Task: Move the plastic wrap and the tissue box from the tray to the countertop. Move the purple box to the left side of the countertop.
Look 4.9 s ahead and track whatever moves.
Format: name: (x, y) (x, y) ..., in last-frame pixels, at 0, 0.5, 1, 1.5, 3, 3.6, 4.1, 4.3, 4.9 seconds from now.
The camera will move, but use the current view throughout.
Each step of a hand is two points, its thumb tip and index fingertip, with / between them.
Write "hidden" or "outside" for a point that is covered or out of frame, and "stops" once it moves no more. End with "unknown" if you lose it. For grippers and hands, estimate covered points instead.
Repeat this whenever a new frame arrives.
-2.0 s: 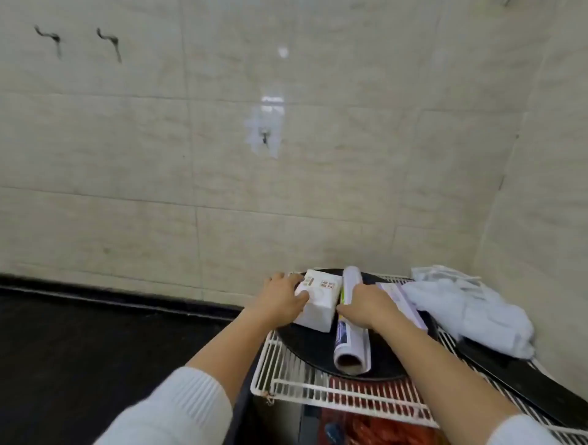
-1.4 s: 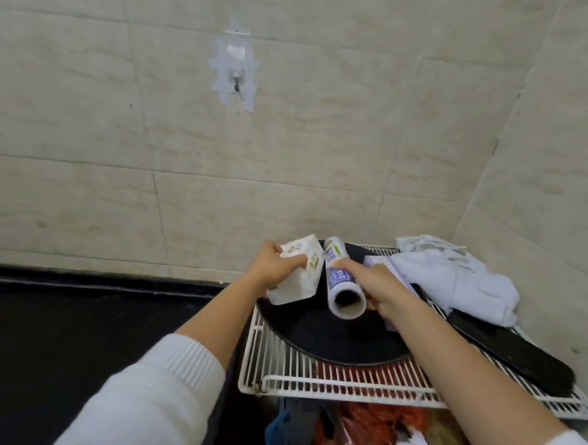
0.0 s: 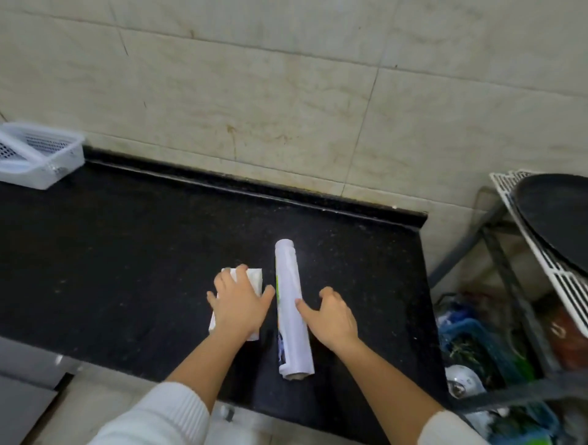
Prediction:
white rectangular tissue box: (238, 303) (243, 287) (243, 287) (243, 287) (240, 304) (151, 290) outside outside outside
thick plastic wrap roll: (291, 309) (342, 277) (342, 277) (342, 277) (283, 308) (204, 275) outside outside outside
printed paper sleeve of the plastic wrap: (291, 312) (342, 279) (342, 279) (342, 279) (283, 309) (203, 277) outside outside outside
purple cardboard box: hidden outside outside outside (343, 307) stops
left hand: (269, 285)/(243, 268) (494, 182)/(466, 160) outside/(555, 227) (575, 241)/(548, 212) (241, 282)/(227, 263) (160, 291)/(135, 260) outside outside outside
right hand: (298, 298)/(320, 295) (573, 182)/(578, 183) outside outside (285, 286)/(301, 266) (194, 275)/(217, 261) outside/(10, 258) outside outside

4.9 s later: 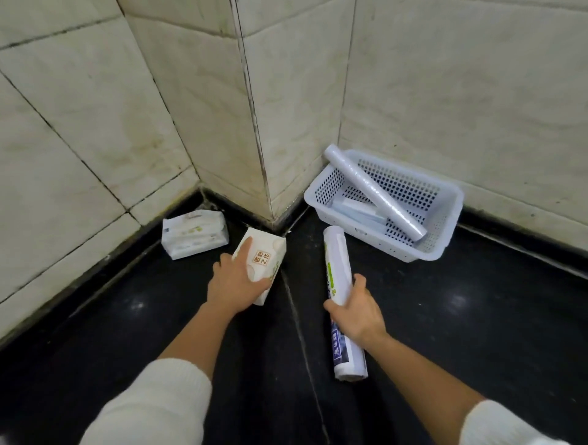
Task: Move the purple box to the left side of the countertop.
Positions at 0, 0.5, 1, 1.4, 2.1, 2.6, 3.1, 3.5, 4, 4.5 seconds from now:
white rectangular tissue box: (257, 263) (238, 248) (236, 254) stops
thick plastic wrap roll: (343, 303) (322, 302) (328, 298) stops
printed paper sleeve of the plastic wrap: (342, 305) (322, 304) (328, 300) stops
purple cardboard box: outside outside outside outside outside outside outside outside (450, 441) (399, 321)
left hand: (270, 278)/(245, 235) (254, 268)/(233, 236) (438, 352)/(431, 317) outside outside outside outside outside outside (300, 343)/(287, 321)
right hand: (325, 301)/(349, 279) (305, 299)/(335, 285) (494, 386)/(526, 379) outside unknown

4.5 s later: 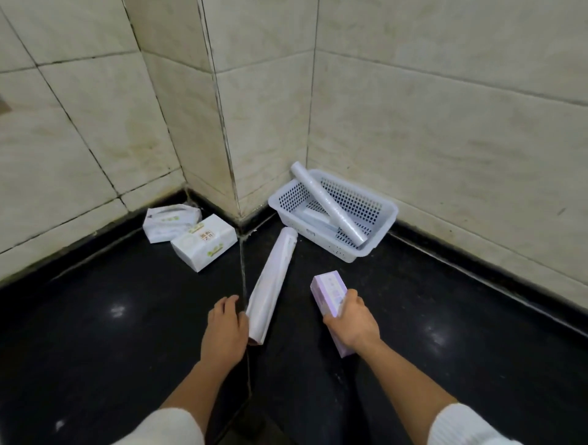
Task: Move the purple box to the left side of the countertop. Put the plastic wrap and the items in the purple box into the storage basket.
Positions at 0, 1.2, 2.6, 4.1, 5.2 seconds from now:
thick plastic wrap roll: (272, 285) (266, 283) (322, 188) (328, 190) (328, 190)
printed paper sleeve of the plastic wrap: (272, 287) (278, 306) (270, 304) stops
purple cardboard box: (334, 310) (342, 310) (342, 310) (338, 317) (319, 254)
left hand: (241, 311)/(235, 295) (242, 299)/(240, 310) (306, 217)/(303, 223) (325, 294)/(321, 277) (294, 229)/(293, 232)
right hand: (327, 316)/(345, 300) (250, 284)/(272, 287) (330, 213)/(341, 203) (345, 335)/(355, 318) (345, 243)/(354, 230)

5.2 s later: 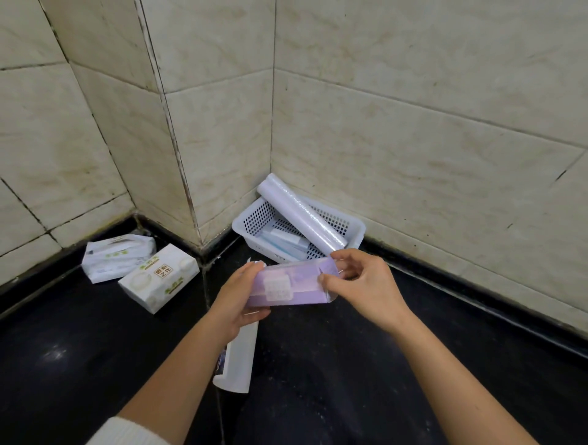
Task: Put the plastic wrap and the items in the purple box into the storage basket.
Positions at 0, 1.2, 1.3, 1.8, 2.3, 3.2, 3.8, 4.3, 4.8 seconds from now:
purple cardboard box: (291, 283) (288, 277) (287, 275) (285, 269) (286, 278) (278, 285) (266, 270) (289, 278) (345, 336)
bundle of clear blue-striped bags: hidden hidden hidden hidden hidden (321, 280) (331, 274) (371, 254) (342, 242)
left hand: (264, 262)/(263, 262) (290, 304)/(273, 265) (287, 301)/(270, 266) (288, 296)/(269, 262) (285, 302)/(269, 263) (271, 316)/(273, 274) (256, 293)/(252, 259) (269, 303)/(264, 268) (301, 341)/(322, 311)
right hand: (322, 278)/(328, 260) (340, 267)/(332, 264) (346, 263)/(332, 262) (337, 263)/(319, 272) (330, 274)/(330, 268) (306, 304)/(301, 270) (354, 287)/(347, 277) (386, 252)/(383, 249) (353, 236)/(355, 238)

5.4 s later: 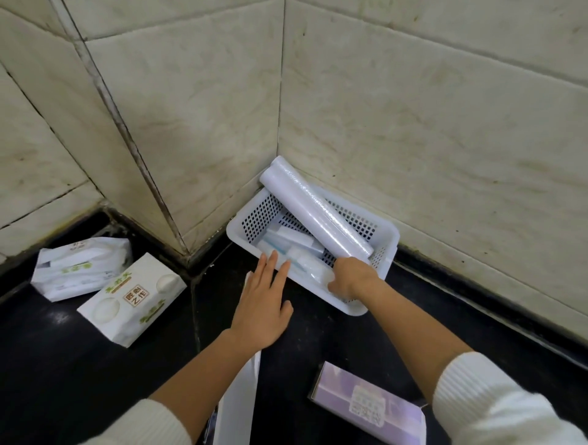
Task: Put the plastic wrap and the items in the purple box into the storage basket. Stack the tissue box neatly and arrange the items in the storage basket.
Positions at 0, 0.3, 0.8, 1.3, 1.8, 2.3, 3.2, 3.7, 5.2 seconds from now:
white rectangular tissue box: (132, 299) (132, 299) (132, 299) (131, 296) (93, 259) (99, 256) stops
thick plastic wrap roll: (314, 215) (314, 215) (314, 215) (314, 215) (314, 215) (314, 215) (314, 215) (310, 213) (319, 204)
soft opened white tissue pack: (81, 268) (81, 268) (81, 268) (82, 260) (55, 218) (74, 225) stops
thin shiny plastic wrap roll: (324, 206) (324, 206) (324, 206) (324, 206) (324, 206) (324, 206) (324, 206) (324, 206) (301, 211)
left hand: (288, 296)/(285, 256) (244, 278)/(237, 242) (59, 322)/(39, 296) (44, 265)/(47, 264) (33, 241)/(25, 238) (40, 251)/(35, 230) (270, 278)/(276, 264) (286, 251)/(285, 230) (287, 216)/(290, 210)
right hand: (331, 281)/(337, 283) (301, 258)/(304, 246) (138, 327)/(149, 278) (137, 315)/(145, 279) (97, 268)/(116, 248) (98, 257)/(120, 245) (322, 265)/(325, 254) (316, 231)/(327, 217) (307, 266)/(331, 261)

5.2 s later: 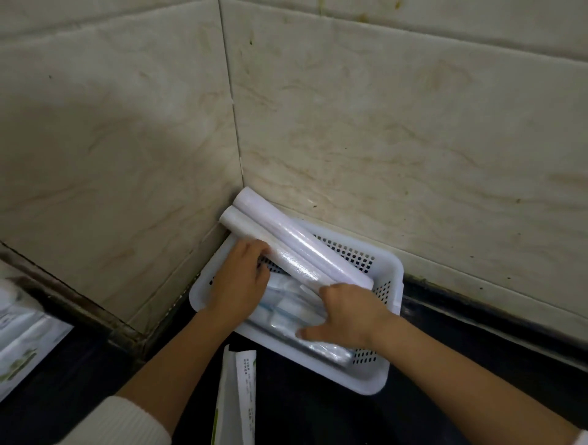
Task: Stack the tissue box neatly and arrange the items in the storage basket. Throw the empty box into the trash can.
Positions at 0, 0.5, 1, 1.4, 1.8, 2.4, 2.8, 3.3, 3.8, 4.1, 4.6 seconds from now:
printed paper sleeve of the plastic wrap: (236, 399) (236, 399) (236, 399) (236, 399) (236, 399) (243, 409) (240, 409) outside hidden hidden hidden
thin shiny plastic wrap roll: (282, 253) (292, 261) (292, 261) (292, 261) (292, 261) (292, 261) (292, 261) (292, 261) hidden hidden hidden
bundle of clear blue-striped bags: (299, 332) (281, 328) (321, 335) (301, 335) (301, 335) (301, 335) (301, 335) (301, 335) hidden hidden hidden
small bundle of clear blue-striped bags: (289, 296) (300, 303) (335, 260) (256, 283) (277, 298) (267, 300) (267, 300) (267, 300) hidden hidden hidden
left hand: (265, 263)/(268, 256) (262, 302)/(284, 276) (295, 323)/(314, 301) (235, 269)/(246, 242) (254, 294)/(259, 277) outside outside outside unknown
right hand: (298, 331)/(328, 316) (321, 325)/(322, 314) (339, 284)/(341, 284) (261, 309)/(277, 290) (274, 316)/(280, 284) outside outside outside unknown

